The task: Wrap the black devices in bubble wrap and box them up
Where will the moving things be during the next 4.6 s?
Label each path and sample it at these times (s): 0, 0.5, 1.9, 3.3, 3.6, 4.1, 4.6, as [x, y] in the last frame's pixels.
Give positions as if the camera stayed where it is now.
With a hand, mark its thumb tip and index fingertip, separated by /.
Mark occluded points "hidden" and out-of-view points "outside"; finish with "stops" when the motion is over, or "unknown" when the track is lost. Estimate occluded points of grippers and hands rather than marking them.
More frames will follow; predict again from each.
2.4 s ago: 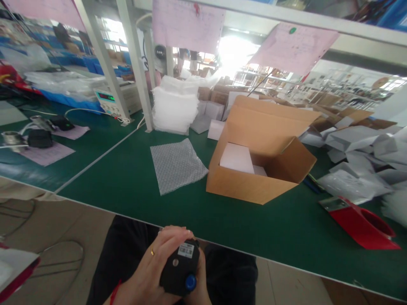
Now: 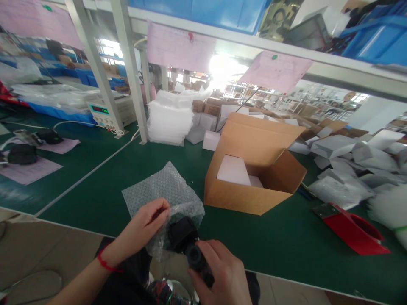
black device with white cable: [189, 244] [186, 214] [192, 212] [181, 200] [178, 204] [167, 194] [165, 196]
bubble wrap bag: [164, 202] [163, 199] [166, 196] [157, 192] [153, 193] [142, 184] [147, 190]
left hand: [171, 210]/[166, 220] [177, 225]/[180, 235] [190, 226]/[191, 212] [178, 224]/[183, 232] [178, 235]/[188, 243] [174, 220]/[174, 212] [163, 224]/[173, 217]
right hand: [198, 267]/[191, 253] [193, 235]/[194, 224] [223, 225]/[212, 225] [200, 237]/[200, 237] [191, 224]/[184, 218] [181, 222]/[180, 211] [179, 213]/[173, 216]

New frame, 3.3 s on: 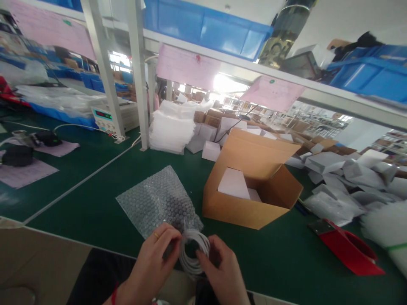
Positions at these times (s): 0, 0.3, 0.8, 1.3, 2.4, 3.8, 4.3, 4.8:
black device with white cable: [181, 212] [178, 217] [167, 205] [165, 206] [133, 199] hidden [128, 201] [132, 207]
bubble wrap bag: [159, 203] [155, 204] [147, 196] [150, 201] [116, 201] [132, 215] [134, 216] [147, 213]
left hand: [177, 238]/[182, 247] [177, 250]/[187, 260] [175, 234]/[174, 225] [161, 237]/[172, 230] [144, 225]/[143, 220] [159, 245]/[164, 250] [142, 255]/[151, 261] [117, 222]/[131, 219]
right hand: [198, 252]/[198, 253] [190, 238]/[182, 231] [179, 236]/[178, 224] [177, 226]/[171, 228] [149, 213]/[149, 210] unknown

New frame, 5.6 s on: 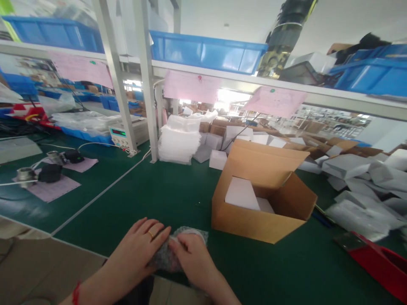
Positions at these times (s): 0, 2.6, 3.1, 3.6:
black device with white cable: [167, 252] hidden hidden [224, 234]
bubble wrap bag: [177, 250] hidden hidden [221, 234]
small white cardboard box: hidden [189, 189] [182, 224] [183, 218]
left hand: [153, 256]/[170, 237] [185, 203]/[170, 178] [176, 201]/[171, 205] [185, 213]/[178, 213]

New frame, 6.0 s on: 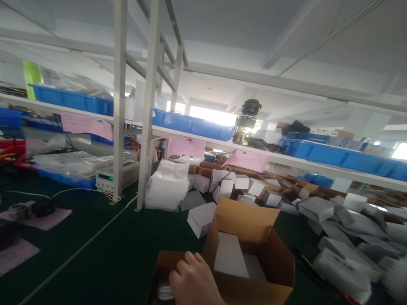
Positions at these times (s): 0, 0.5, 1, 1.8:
black device with white cable: [167, 290] [166, 296] [165, 303] outside
bubble wrap bag: [165, 286] [165, 292] [165, 298] [164, 304]
right hand: [167, 281]/[172, 286] outside outside outside

